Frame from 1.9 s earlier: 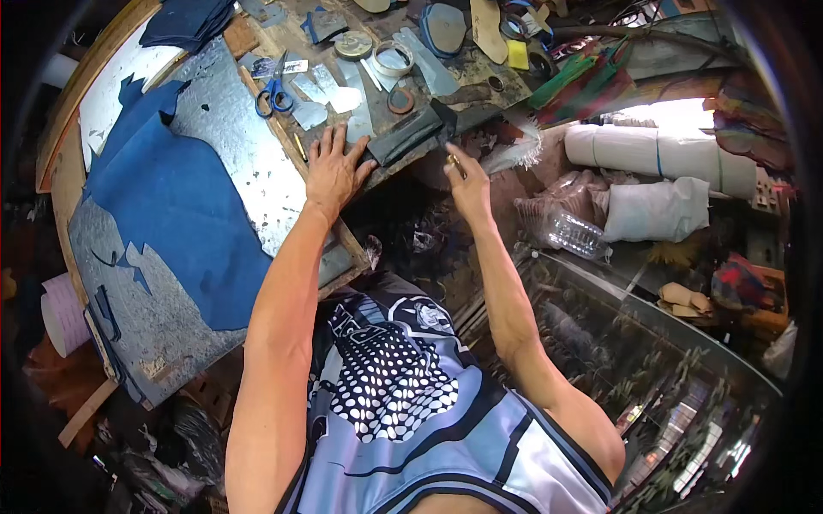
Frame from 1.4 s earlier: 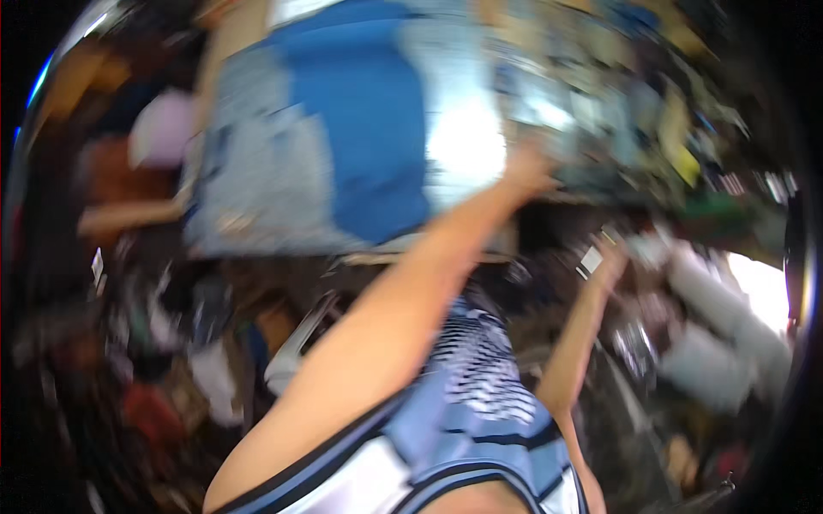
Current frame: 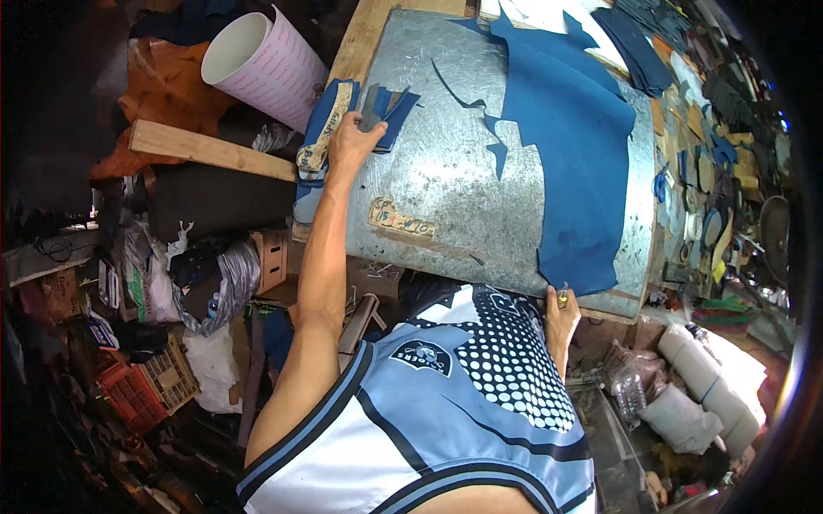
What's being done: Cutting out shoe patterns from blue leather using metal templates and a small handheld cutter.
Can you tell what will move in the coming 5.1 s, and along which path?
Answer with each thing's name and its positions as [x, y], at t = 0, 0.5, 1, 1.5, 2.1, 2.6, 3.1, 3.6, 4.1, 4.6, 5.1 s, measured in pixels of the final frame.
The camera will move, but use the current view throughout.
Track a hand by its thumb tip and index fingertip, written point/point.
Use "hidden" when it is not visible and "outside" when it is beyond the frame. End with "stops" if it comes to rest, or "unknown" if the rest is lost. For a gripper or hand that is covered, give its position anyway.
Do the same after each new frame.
small brass-tipped cutter: [563, 297] [559, 297] [557, 298] [558, 298] [561, 298] [565, 294] [566, 294] [559, 293] [565, 300] [559, 284] [561, 276]
tan template with handwritten label: [399, 218] [399, 218] [399, 218] [399, 218] [399, 218] [399, 218] [412, 255] [390, 214] [394, 207] [374, 203] [381, 203]
left hand: [384, 127]/[356, 117] [392, 143]/[364, 122] [379, 132]/[352, 118] [372, 126]/[350, 120] [389, 137]/[364, 118] [390, 133]/[361, 110] [409, 278]/[403, 241] [374, 224]/[373, 215] [380, 205]/[374, 199] [356, 205]/[344, 190] [384, 130]/[357, 115]

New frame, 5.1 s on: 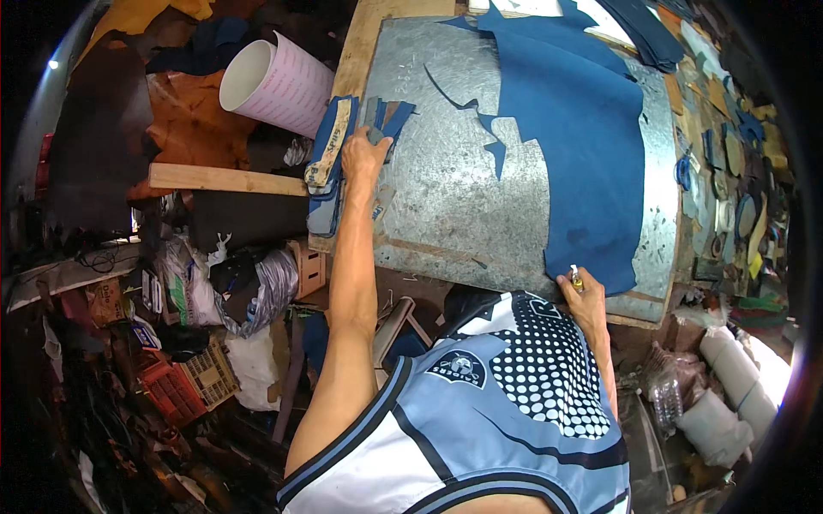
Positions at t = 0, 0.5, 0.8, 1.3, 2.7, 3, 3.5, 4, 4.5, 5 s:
large blue leather sheet: [581, 139] [581, 139] [581, 139] [581, 139] [588, 169] [594, 173] [601, 150] [562, 123] [564, 140] [566, 146]
small brass-tipped cutter: [576, 279] [577, 281] [586, 277] [632, 316] [651, 373] [645, 373] [747, 303] [705, 262] [653, 224] [655, 253]
grey rounded metal template: [373, 122] [361, 124] [555, 228] [625, 296] [642, 357] [641, 358] [744, 283] [694, 254] [633, 227] [636, 254]
left hand: [390, 141]/[364, 129] [379, 138]/[344, 124] [540, 264]/[542, 229] [534, 88]/[529, 52] [508, 77]/[513, 65] [559, 68]/[549, 52] [459, 55]/[465, 60] [576, 275]/[579, 265] [479, 161]/[472, 146] [505, 128]/[491, 104]
right hand: [563, 278]/[572, 286] [560, 281]/[567, 282] [575, 263]/[570, 255] [622, 303]/[622, 306] [643, 362]/[646, 365] [642, 361]/[644, 366] [741, 296]/[746, 296] outside [636, 224]/[643, 216] [641, 250]/[643, 253]

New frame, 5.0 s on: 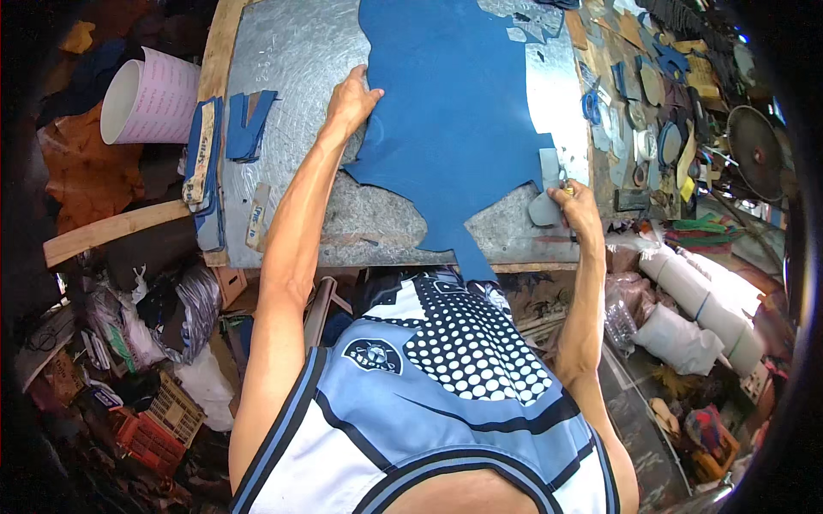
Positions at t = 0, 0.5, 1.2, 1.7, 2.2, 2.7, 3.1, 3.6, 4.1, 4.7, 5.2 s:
small brass-tipped cutter: [568, 191] [625, 249] [615, 299] [525, 230] [424, 224] [415, 239] [427, 242] [401, 251] [417, 249] [512, 212] [439, 208]
grey rounded metal template: [547, 195] [608, 247] [602, 291] [495, 219] [307, 200] [238, 150] [248, 130] stops
tan template with handwritten label: [259, 218] [259, 218] [259, 218] [259, 218] [259, 218] [259, 218] [260, 208] [297, 246] [392, 225] [482, 182] [280, 213]
left hand: [379, 90]/[362, 68] [434, 120]/[421, 87] [423, 147]/[418, 106] [462, 259]/[469, 221] [302, 223]/[313, 227] [229, 179]/[241, 179] [262, 198]/[255, 205] [301, 279]/[295, 257] [374, 251]/[389, 250] [383, 176]/[371, 155] [276, 219]/[272, 212]
right hand: [551, 191]/[554, 193] [612, 246]/[615, 250] [607, 292]/[624, 283] [505, 222]/[510, 206] [405, 232]/[406, 219] [399, 245]/[401, 233] [410, 249]/[413, 238] [386, 256]/[391, 240] [391, 253]/[387, 244] [488, 206]/[490, 193] [422, 215]/[418, 200]

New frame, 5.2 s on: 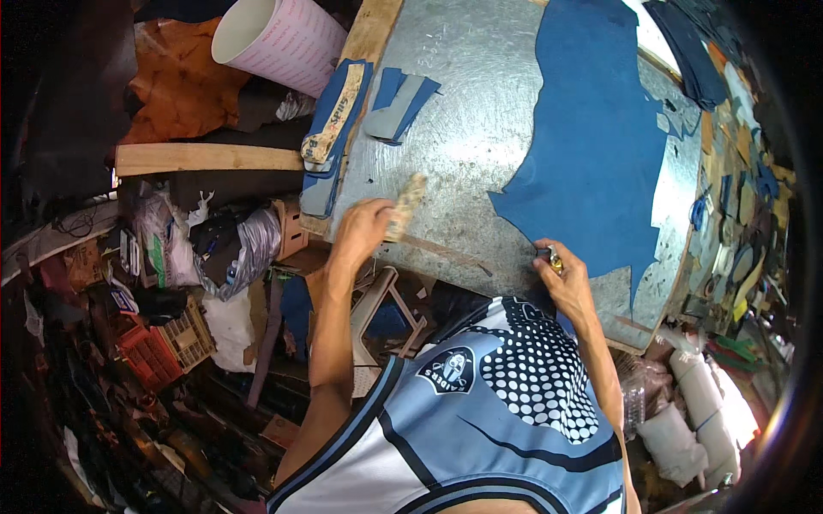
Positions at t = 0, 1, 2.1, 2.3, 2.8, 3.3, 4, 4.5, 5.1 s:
small brass-tipped cutter: [554, 261] [565, 284] hidden hidden [565, 280] [565, 279] [555, 266] [662, 287] [700, 248]
grey rounded metal template: [392, 112] [392, 98] [398, 104] [397, 103] [399, 95] [395, 106] [385, 107] [393, 109] [393, 109]
tan template with handwritten label: [404, 208] [380, 212] stops
left hand: [394, 211]/[389, 202] [392, 113]/[372, 100] [401, 127]/[378, 85] [401, 127]/[376, 84] [392, 112]/[364, 80] [404, 130]/[368, 89] [383, 132]/[355, 104] [528, 216]/[519, 176] [520, 219]/[513, 179]
right hand: [538, 262]/[538, 246] [551, 272]/[551, 261] unknown

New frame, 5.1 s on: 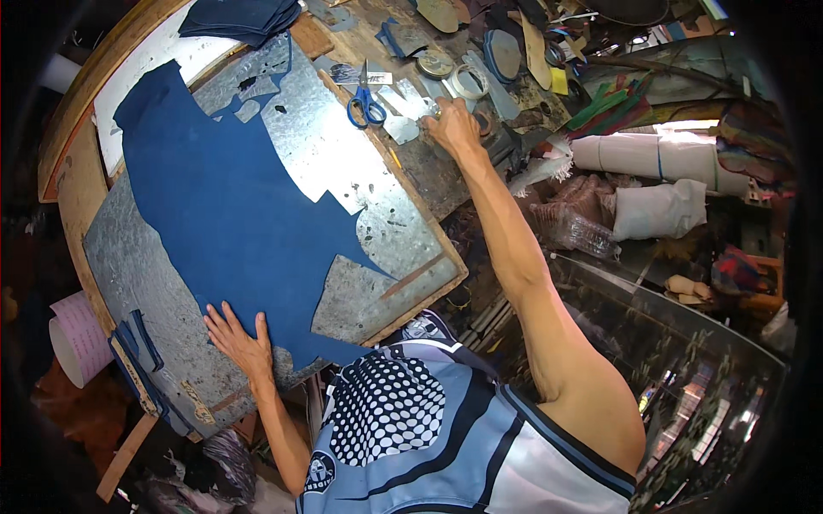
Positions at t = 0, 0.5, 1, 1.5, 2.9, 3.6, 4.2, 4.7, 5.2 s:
large blue leather sheet: [225, 212] [225, 212] [225, 212] [225, 212] [232, 252] [227, 254] [228, 274] stops
small brass-tipped cutter: [435, 111] [437, 112] [457, 98] [368, 214] [386, 304] [374, 303] [351, 286] [288, 299] [282, 302]
shiny L-shaped metal template: [417, 100] [420, 100] [426, 102] [277, 301] [286, 368] [266, 370] [235, 368] [206, 383] [206, 384]
left hand: [258, 313]/[222, 302] [256, 314]/[222, 302] [256, 311]/[221, 299] [275, 294]/[236, 285] [221, 321]/[209, 307] [220, 314]/[218, 316] [259, 349]/[256, 351] [243, 366]/[242, 367] [234, 366]/[232, 365]
right hand: [427, 120]/[440, 103] [427, 122]/[441, 104] [446, 106]/[448, 101] [350, 223]/[350, 216] [369, 310]/[367, 299] [356, 312]/[356, 304] [333, 295]/[333, 287] [282, 313]/[284, 306] [279, 313]/[282, 305]

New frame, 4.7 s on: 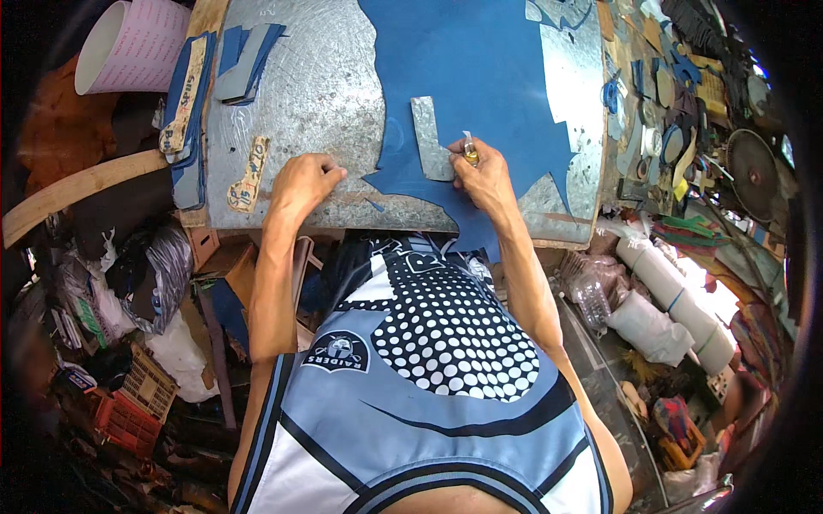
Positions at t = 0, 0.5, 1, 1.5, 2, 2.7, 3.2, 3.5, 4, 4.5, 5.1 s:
small brass-tipped cutter: [471, 152] [459, 149] [433, 206] [442, 216] [458, 219] [484, 166] [458, 177] [430, 218] [497, 200] [526, 224] [525, 236]
shiny L-shaped metal template: [430, 143] [422, 144] [389, 204] [403, 220] [407, 221] [434, 147] [415, 154] [379, 207] [440, 189] [498, 182] [511, 186]
left hand: [345, 174]/[335, 175] [341, 165]/[330, 164] [352, 173]/[360, 162] [374, 195]/[377, 192] [369, 192]/[372, 189] [259, 191]/[250, 177] [310, 175]/[299, 153] [331, 184]/[329, 165] [390, 210]/[391, 201] [394, 142]/[387, 123] [389, 41]/[358, 26]
right hand: [457, 158]/[453, 153] [450, 155]/[448, 151] [427, 210]/[421, 198] [442, 222]/[434, 211] [445, 226]/[445, 219] [466, 168]/[464, 166] [446, 182]/[445, 167] [422, 220]/[416, 203] [477, 181]/[473, 170] [523, 196]/[532, 182] [533, 208]/[539, 197]

